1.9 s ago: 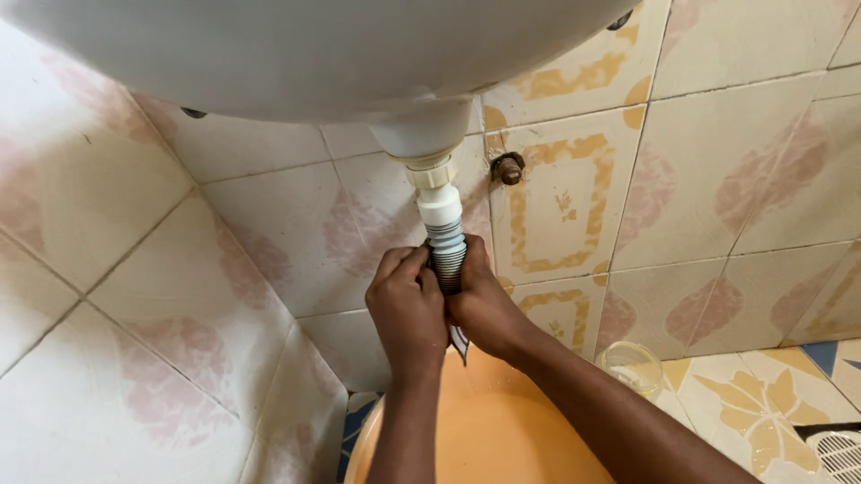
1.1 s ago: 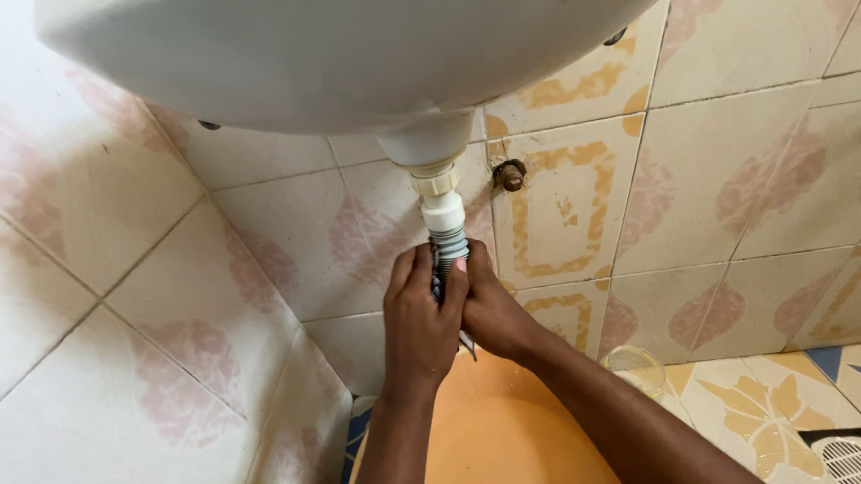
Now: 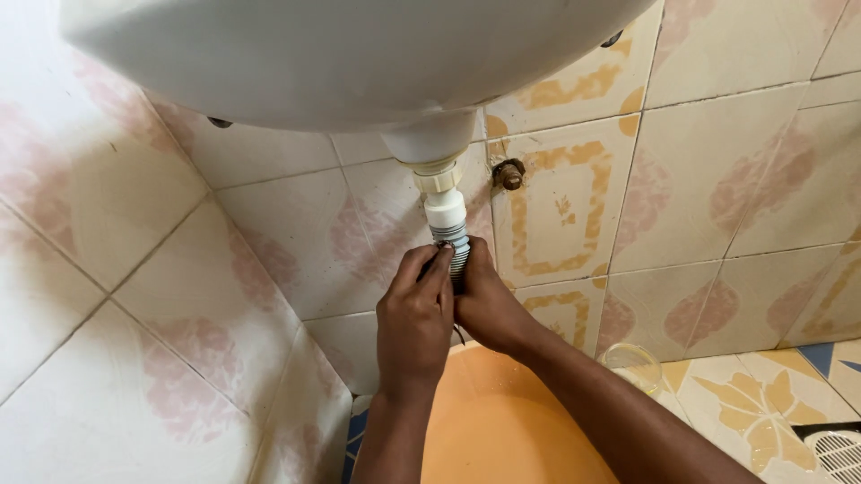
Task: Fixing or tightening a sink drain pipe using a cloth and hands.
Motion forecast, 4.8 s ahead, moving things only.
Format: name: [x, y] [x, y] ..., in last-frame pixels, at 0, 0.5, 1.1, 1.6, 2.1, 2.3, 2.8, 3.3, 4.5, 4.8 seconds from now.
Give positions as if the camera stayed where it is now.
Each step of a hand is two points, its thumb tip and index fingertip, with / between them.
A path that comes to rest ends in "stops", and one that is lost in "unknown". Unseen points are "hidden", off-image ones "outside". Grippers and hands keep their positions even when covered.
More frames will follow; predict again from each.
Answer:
left hand: [448, 274]/[449, 246] [436, 261]/[434, 243] [436, 264]/[432, 244] [437, 268]/[439, 246] [426, 271]/[434, 246] [418, 257]/[432, 246] [468, 257]/[450, 231] [470, 250]/[463, 242] [465, 255]/[449, 243] [467, 261]/[445, 244]
right hand: [433, 282]/[453, 245] [437, 288]/[453, 252] [450, 301]/[456, 254] [450, 300]/[458, 255] [452, 303]/[454, 260] [452, 303]/[452, 259] [485, 260]/[465, 240] [470, 241]/[458, 231] [472, 266]/[449, 237] [475, 243]/[461, 235]

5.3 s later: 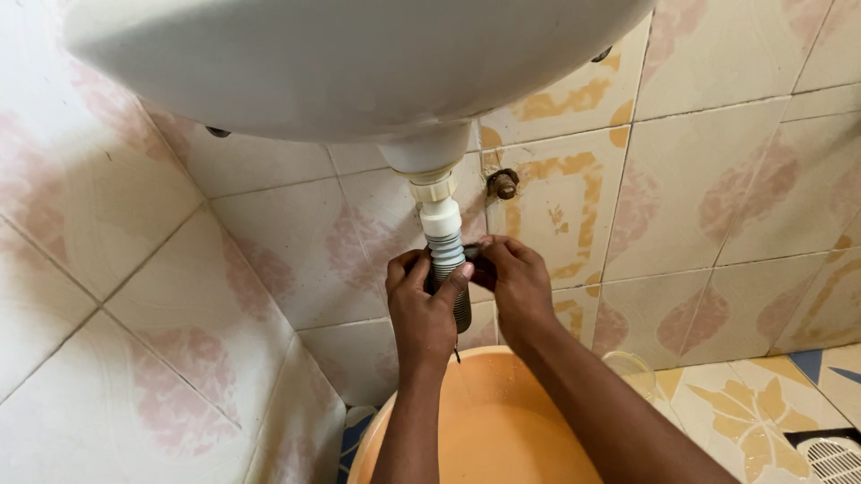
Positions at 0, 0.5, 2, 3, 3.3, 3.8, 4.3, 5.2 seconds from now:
striped brown and white cloth: [472, 253] [501, 255] [466, 273] [483, 279] [478, 272] [496, 372] [495, 362] [461, 317]
left hand: [469, 267]/[442, 256] [469, 267]/[443, 253] [460, 270]/[439, 243] [455, 278]/[440, 253] [456, 276]/[442, 252] [457, 277]/[440, 248] [461, 276]/[440, 247] [452, 278]/[437, 251]
right hand: [492, 241]/[477, 244] [542, 238]/[534, 238] [462, 235]/[469, 237] [460, 257]/[459, 243] [459, 256]/[460, 244] [467, 254]/[466, 240] [472, 247]/[467, 236] [460, 264]/[456, 245]

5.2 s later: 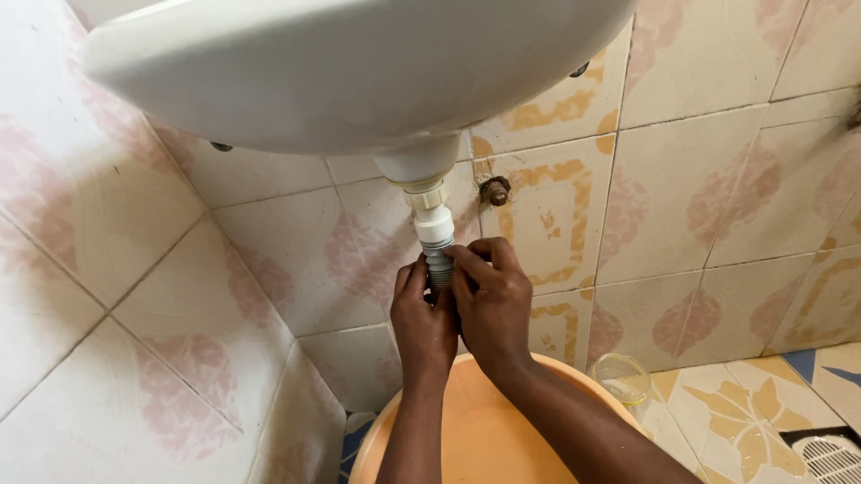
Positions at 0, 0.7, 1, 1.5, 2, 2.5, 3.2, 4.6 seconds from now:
striped brown and white cloth: [457, 316] [454, 315] [450, 296] [457, 388] [450, 371] [450, 365] [439, 319] [441, 352]
left hand: [449, 279]/[434, 253] [446, 282]/[432, 252] [444, 274]/[433, 252] [441, 283]/[433, 256] [422, 272]/[425, 252] [422, 269]/[420, 264] [430, 251]/[422, 246] [422, 249]/[424, 255]
right hand: [455, 264]/[451, 247] [452, 271]/[444, 250] [442, 270]/[438, 248] [441, 284]/[432, 248] [439, 278]/[437, 250] [448, 279]/[455, 265] [434, 296]/[448, 252] [433, 297]/[446, 252]

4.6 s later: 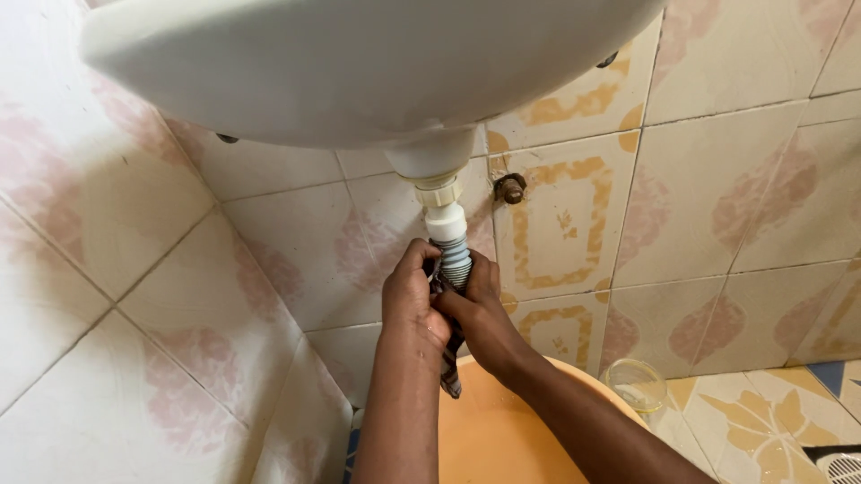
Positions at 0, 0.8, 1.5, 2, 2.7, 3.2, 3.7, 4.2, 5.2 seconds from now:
striped brown and white cloth: [449, 352] [454, 351] [458, 357] [479, 441] [500, 409] [483, 437] [501, 418] [489, 436] [470, 436]
left hand: [433, 246]/[435, 252] [428, 243]/[436, 248] [436, 276]/[444, 265] [466, 390]/[473, 388] [468, 420]/[478, 439] [472, 422]/[481, 429] [466, 431]/[466, 445] [480, 424]/[489, 430] [485, 422]/[484, 429]
right hand: [443, 295]/[459, 250] [445, 290]/[460, 246] [450, 293]/[459, 253] [478, 402]/[464, 392] [521, 437]/[521, 400] [475, 442]/[487, 461] [516, 465]/[509, 423] [473, 454]/[481, 459] [478, 444]/[485, 471]

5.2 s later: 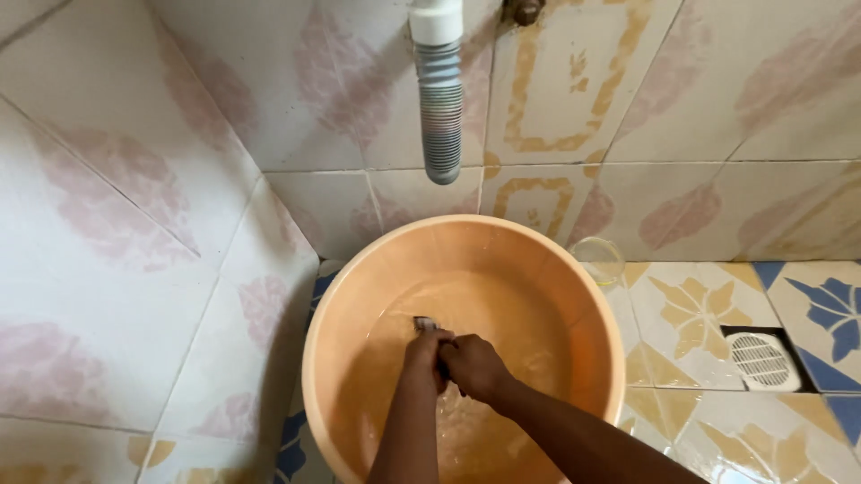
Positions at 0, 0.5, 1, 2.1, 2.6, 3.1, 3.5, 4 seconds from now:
striped brown and white cloth: [436, 342] [451, 336] [475, 326] [439, 319] [455, 350] [471, 379] [457, 295] [439, 345]
left hand: [451, 330]/[450, 337] [429, 284]/[441, 288] [471, 327]/[471, 336] [436, 289]/[433, 279] [436, 284]/[423, 279] [438, 293]/[444, 291] [439, 268]/[449, 258] [407, 288]/[427, 291]
right hand: [445, 348]/[450, 375] [455, 322]/[452, 343] [473, 287]/[459, 307] [423, 347]/[432, 341] [443, 344]/[452, 340] [462, 344]/[468, 333] [470, 314]/[469, 289] [427, 346]/[444, 350]

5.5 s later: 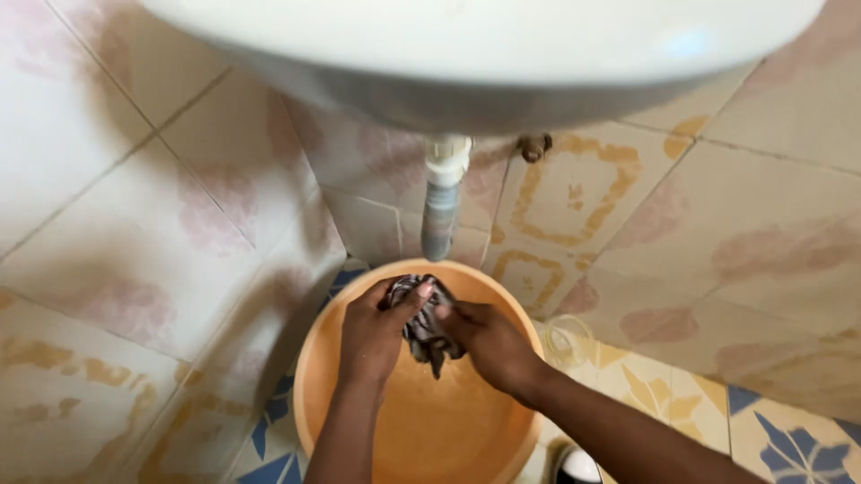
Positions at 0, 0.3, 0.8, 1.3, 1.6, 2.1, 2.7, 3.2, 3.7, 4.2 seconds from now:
striped brown and white cloth: [425, 320] [454, 299] [479, 317] [440, 295] [461, 291] [471, 287] [487, 239] [491, 234] [482, 249] [486, 235]
left hand: [427, 288]/[419, 288] [441, 289]/[441, 275] [447, 284]/[448, 284] [433, 249]/[435, 246] [453, 259]/[458, 258] [443, 222]/[419, 199] [444, 227]/[432, 203] [441, 228]/[427, 198] [439, 215]/[433, 201] [440, 218]/[433, 204]
right hand: [433, 312]/[424, 337] [476, 275]/[457, 284] [488, 256]/[486, 284] [468, 293]/[450, 296] [469, 286]/[455, 278] [503, 270]/[488, 273] [458, 262]/[450, 249] [453, 258]/[453, 252] [448, 281]/[446, 276] [453, 256]/[454, 256]

